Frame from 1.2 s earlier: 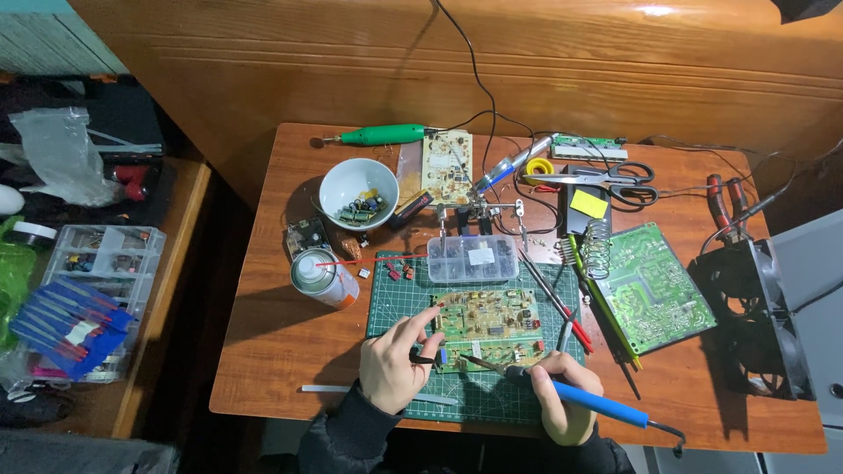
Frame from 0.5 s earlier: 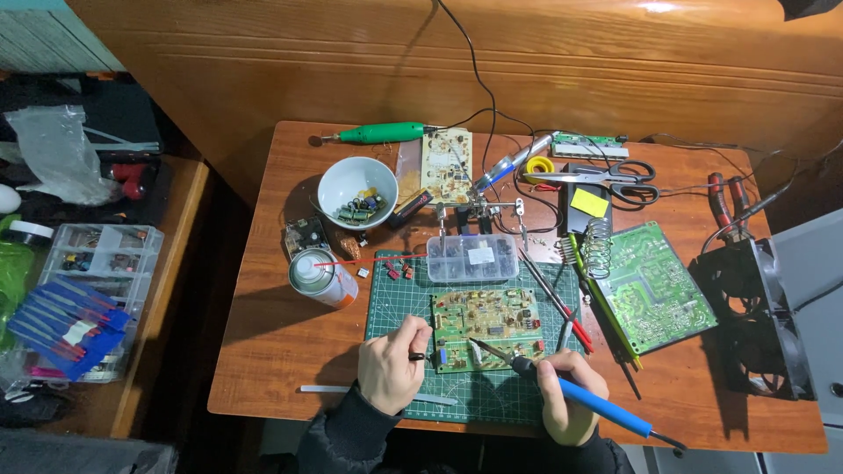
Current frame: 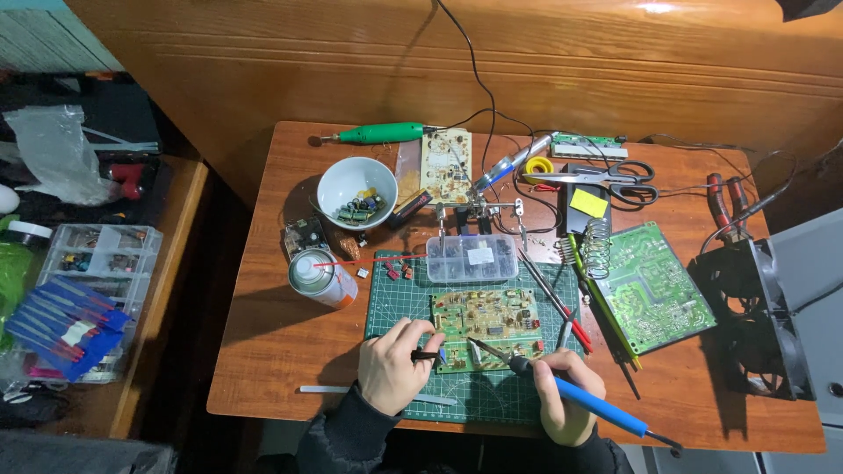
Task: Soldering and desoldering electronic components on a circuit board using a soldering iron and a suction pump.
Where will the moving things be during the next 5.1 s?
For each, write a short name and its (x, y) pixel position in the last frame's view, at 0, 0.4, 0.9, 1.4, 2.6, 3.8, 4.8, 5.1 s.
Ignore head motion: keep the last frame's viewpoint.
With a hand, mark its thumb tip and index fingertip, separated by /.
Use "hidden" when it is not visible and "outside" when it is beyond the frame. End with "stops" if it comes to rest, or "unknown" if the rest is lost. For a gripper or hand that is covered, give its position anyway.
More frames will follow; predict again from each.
blue-handled soldering iron: (561, 386) (581, 394) (584, 395) (587, 394) (589, 392) (589, 394) (590, 395) (600, 398)
green and tan circuit board: (487, 330) (486, 331) (487, 331) (480, 343) (476, 349) (467, 339) (474, 341) (467, 322)
black tweezers: (424, 354) (430, 357) (433, 358) (432, 361) (430, 376) (444, 383) (455, 420) (448, 405)
left hand: (440, 333)/(431, 338) (415, 347)/(449, 312) (413, 346)/(449, 316) (449, 342)/(447, 325) (449, 394)/(443, 367) (469, 403)/(456, 363) (465, 394)/(456, 395) (461, 369)/(454, 374)
right hand: (541, 364)/(535, 373) (575, 369)/(565, 373) (579, 372)/(566, 376) (585, 372)/(572, 375) (587, 369)/(575, 375) (586, 372)/(574, 378) (589, 376)/(577, 378) (601, 379)/(586, 373)

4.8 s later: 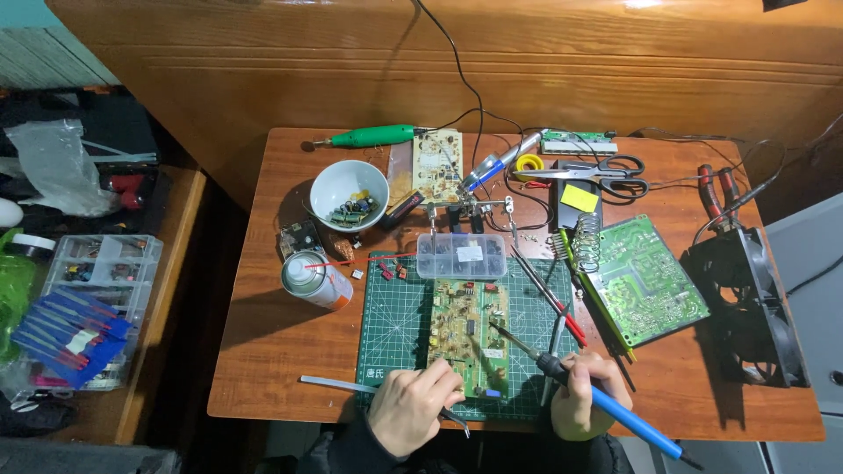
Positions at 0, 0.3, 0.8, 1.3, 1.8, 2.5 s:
blue-handled soldering iron: (584, 388) (593, 391) (587, 386) (582, 385) (590, 405) (596, 374)
green and tan circuit board: (469, 338) (462, 320) (456, 300) stops
black tweezers: (452, 417) (445, 402) (452, 377) (446, 377) (432, 362) (439, 342)
left hand: (461, 391)/(453, 392) (457, 367)/(450, 372) (455, 348)/(449, 356) (453, 348)/(452, 351) (445, 345)/(444, 329) (439, 342)/(437, 343)
right hand: (582, 369)/(571, 372) (594, 372)/(579, 366) (583, 363)/(571, 366) (577, 363)/(560, 362) (608, 400)/(577, 378) (583, 354)/(593, 344)

